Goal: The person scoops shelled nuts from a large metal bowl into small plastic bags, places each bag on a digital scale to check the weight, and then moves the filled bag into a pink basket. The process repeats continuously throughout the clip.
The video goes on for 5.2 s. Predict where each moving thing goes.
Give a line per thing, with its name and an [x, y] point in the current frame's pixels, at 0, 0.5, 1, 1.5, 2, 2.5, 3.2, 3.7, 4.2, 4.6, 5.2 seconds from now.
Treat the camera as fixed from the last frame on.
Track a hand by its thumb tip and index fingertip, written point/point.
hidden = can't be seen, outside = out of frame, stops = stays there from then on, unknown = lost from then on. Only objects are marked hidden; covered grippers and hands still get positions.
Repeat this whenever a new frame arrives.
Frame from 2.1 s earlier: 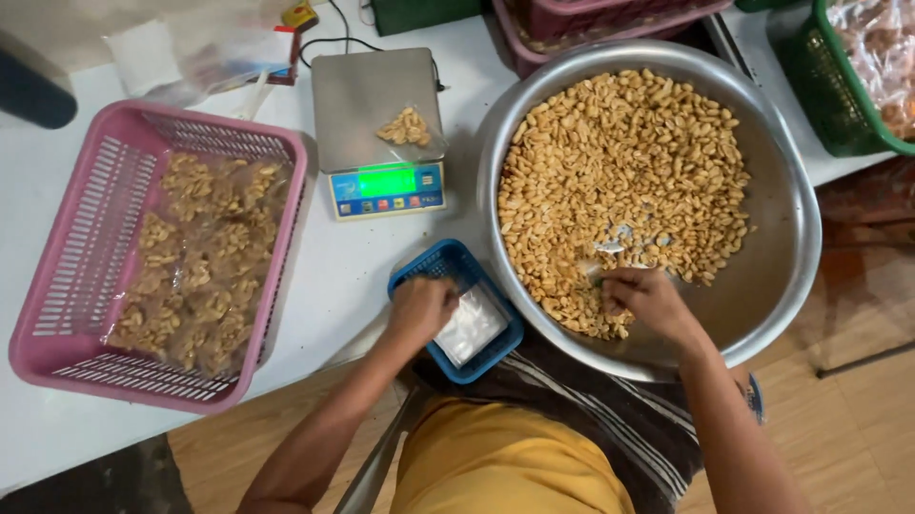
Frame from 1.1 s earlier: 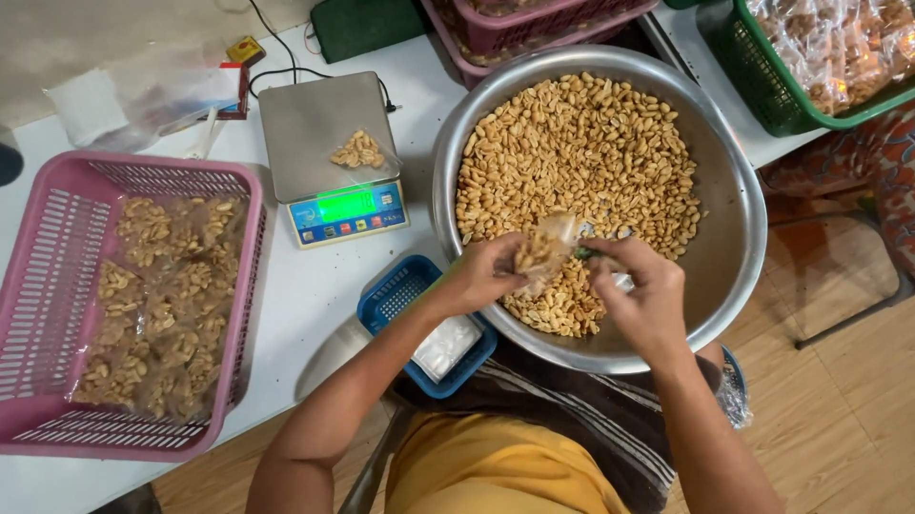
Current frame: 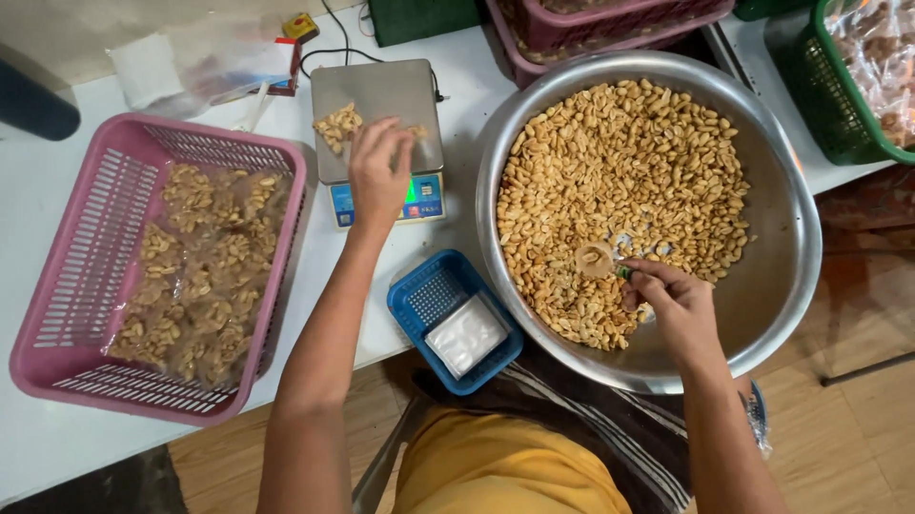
small clear scoop with green handle: [599, 263] [615, 231] [637, 250] [663, 183] [559, 273] [589, 239] [634, 233] [608, 254] [594, 270] [597, 276] [600, 246]
small clear bag of nuts: [407, 136] [570, 248] [248, 182] hidden hidden hidden hidden hidden hidden hidden hidden
small clear bag of nuts: [337, 127] [337, 127] [337, 127] [337, 127] [337, 127] [337, 127] [337, 127] [335, 124] [462, 222] [565, 312] [254, 194]
small clear bag of nuts: hidden hidden hidden hidden [452, 270] [565, 261] [570, 268] [400, 118] stops
left hand: [410, 139]/[409, 139] [561, 289]/[581, 220] [255, 171]/[247, 173] [469, 324]/[453, 302] [465, 282]/[468, 272] [561, 278]/[557, 257] [565, 250]/[565, 257] [348, 154]/[351, 127] [447, 194]/[458, 185] [558, 271]/[571, 271] [300, 227]/[267, 202]
right hand: [638, 278]/[626, 265] [640, 268]/[637, 249] [651, 278]/[650, 259] [649, 206]/[653, 208] [583, 270]/[576, 267] [612, 275]/[607, 255] [675, 255]/[660, 248] [643, 270]/[627, 267] [626, 286]/[615, 275] [629, 292]/[617, 280] [621, 259]/[616, 261]

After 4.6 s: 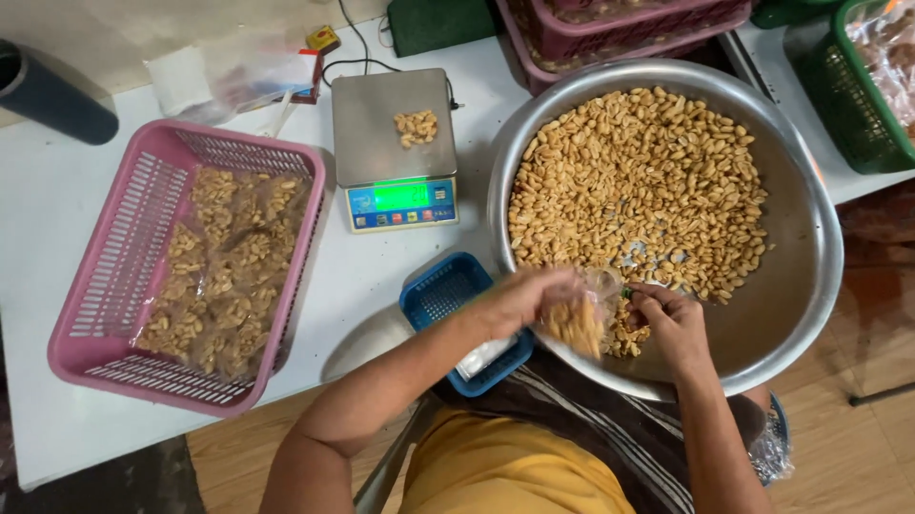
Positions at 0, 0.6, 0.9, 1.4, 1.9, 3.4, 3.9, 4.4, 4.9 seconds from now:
small clear scoop with green handle: [609, 284] [613, 254] [613, 188] [564, 261] [584, 240] [595, 282] [601, 290] stops
small clear bag of nuts: [575, 317] [276, 196] hidden hidden hidden hidden hidden hidden hidden
small clear bag of nuts: [416, 128] [416, 128] [416, 128] [416, 128] [416, 128] [481, 211] [573, 267] [585, 281] [450, 201]
small clear bag of nuts: hidden hidden [475, 318] [479, 285] [560, 256] [361, 129] stops
left hand: [569, 277]/[582, 277] [318, 229]/[287, 205] [476, 325]/[463, 312] [488, 278]/[494, 278] [560, 280]/[556, 255] [473, 187]/[489, 169] [570, 266]/[591, 244] [594, 255]/[596, 258] [441, 211]/[457, 201]
right hand: [641, 300]/[629, 288] [634, 267]/[629, 269] [617, 211]/[617, 209] [595, 261]/[584, 262] [606, 273]/[603, 257] [613, 303]/[607, 286] [620, 308]/[612, 292] [620, 307]/[614, 292] [630, 301]/[625, 291]

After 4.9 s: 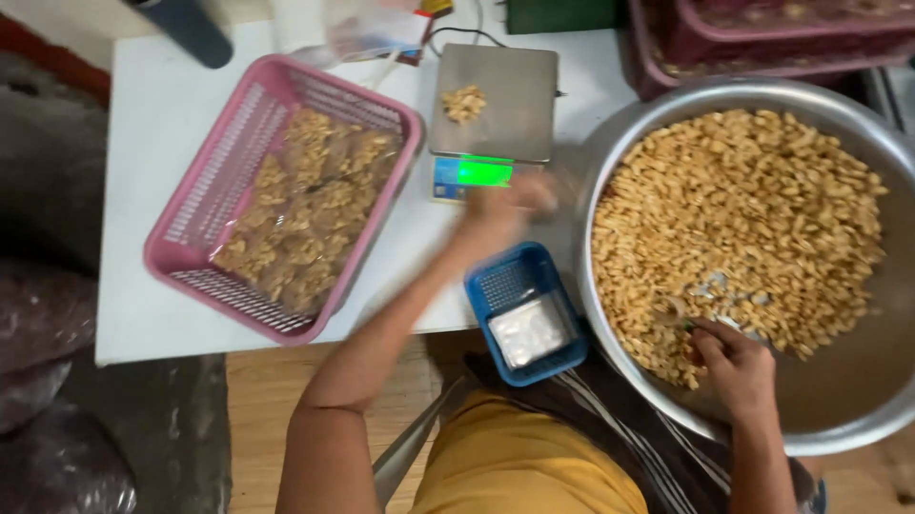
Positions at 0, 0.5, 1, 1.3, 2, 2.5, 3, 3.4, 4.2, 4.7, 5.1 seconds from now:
small clear scoop with green handle: [673, 313] [682, 285] [649, 302] [645, 305] [720, 268] [676, 290] [661, 292] [723, 272] [718, 304] [725, 209] [636, 278]
small clear bag of nuts: [462, 104] [462, 104] [462, 104] [462, 104] [462, 104] [462, 104] [468, 113] [642, 281] [363, 149] [379, 145] [379, 145]
small clear bag of nuts: hidden hidden [515, 285] [574, 276] [654, 288] [545, 129] [529, 126] stops
small clear bag of nuts: hidden hidden hidden hidden hidden hidden hidden hidden hidden [530, 311] [541, 268]
left hand: [531, 202]/[549, 195] [470, 221]/[464, 208] [518, 295]/[515, 298] [588, 291]/[585, 290] [654, 304]/[667, 273] [562, 131]/[561, 129] [456, 100]/[461, 98] [625, 303]/[661, 247] [388, 174]/[380, 168] [520, 322]/[514, 310] [533, 286]/[539, 277]
right hand: [700, 336]/[695, 324] [717, 302]/[714, 318] [684, 318]/[671, 311] [691, 316]/[673, 310] [728, 317]/[726, 299] [696, 314]/[688, 300] [695, 316]/[681, 301] [744, 312]/[744, 290] [739, 332]/[731, 316] [727, 236]/[724, 241] [667, 285]/[656, 281]

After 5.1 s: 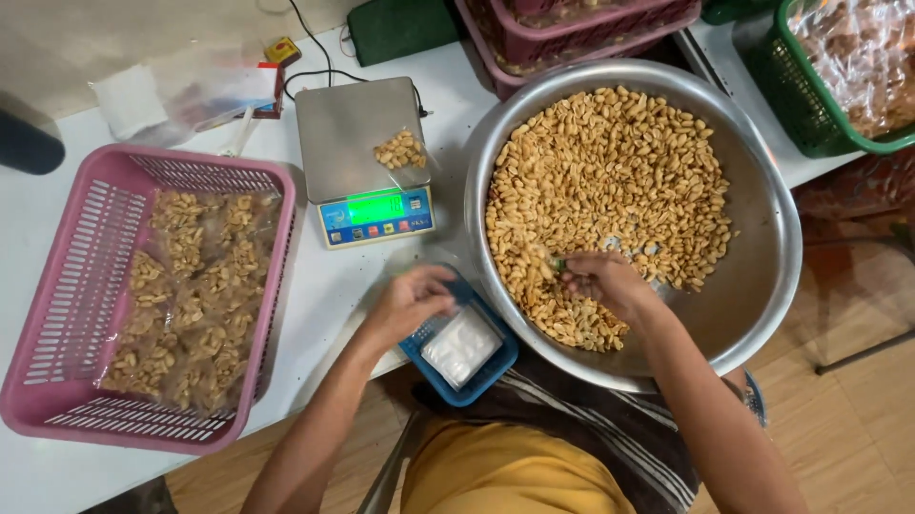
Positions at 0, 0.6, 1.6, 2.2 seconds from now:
small clear scoop with green handle: [543, 264] [560, 247] [556, 287] [569, 267]
small clear bag of nuts: [400, 151] [400, 151] [400, 151] [514, 261]
small clear bag of nuts: [446, 286] [541, 271] [339, 151] [339, 151]
left hand: [449, 303]/[452, 292] [548, 285]/[539, 255] [400, 170]/[398, 164] [518, 290]/[523, 237]
right hand: [570, 263]/[562, 260] [586, 281]/[579, 265] [586, 305]/[573, 292] [593, 288]/[583, 275]

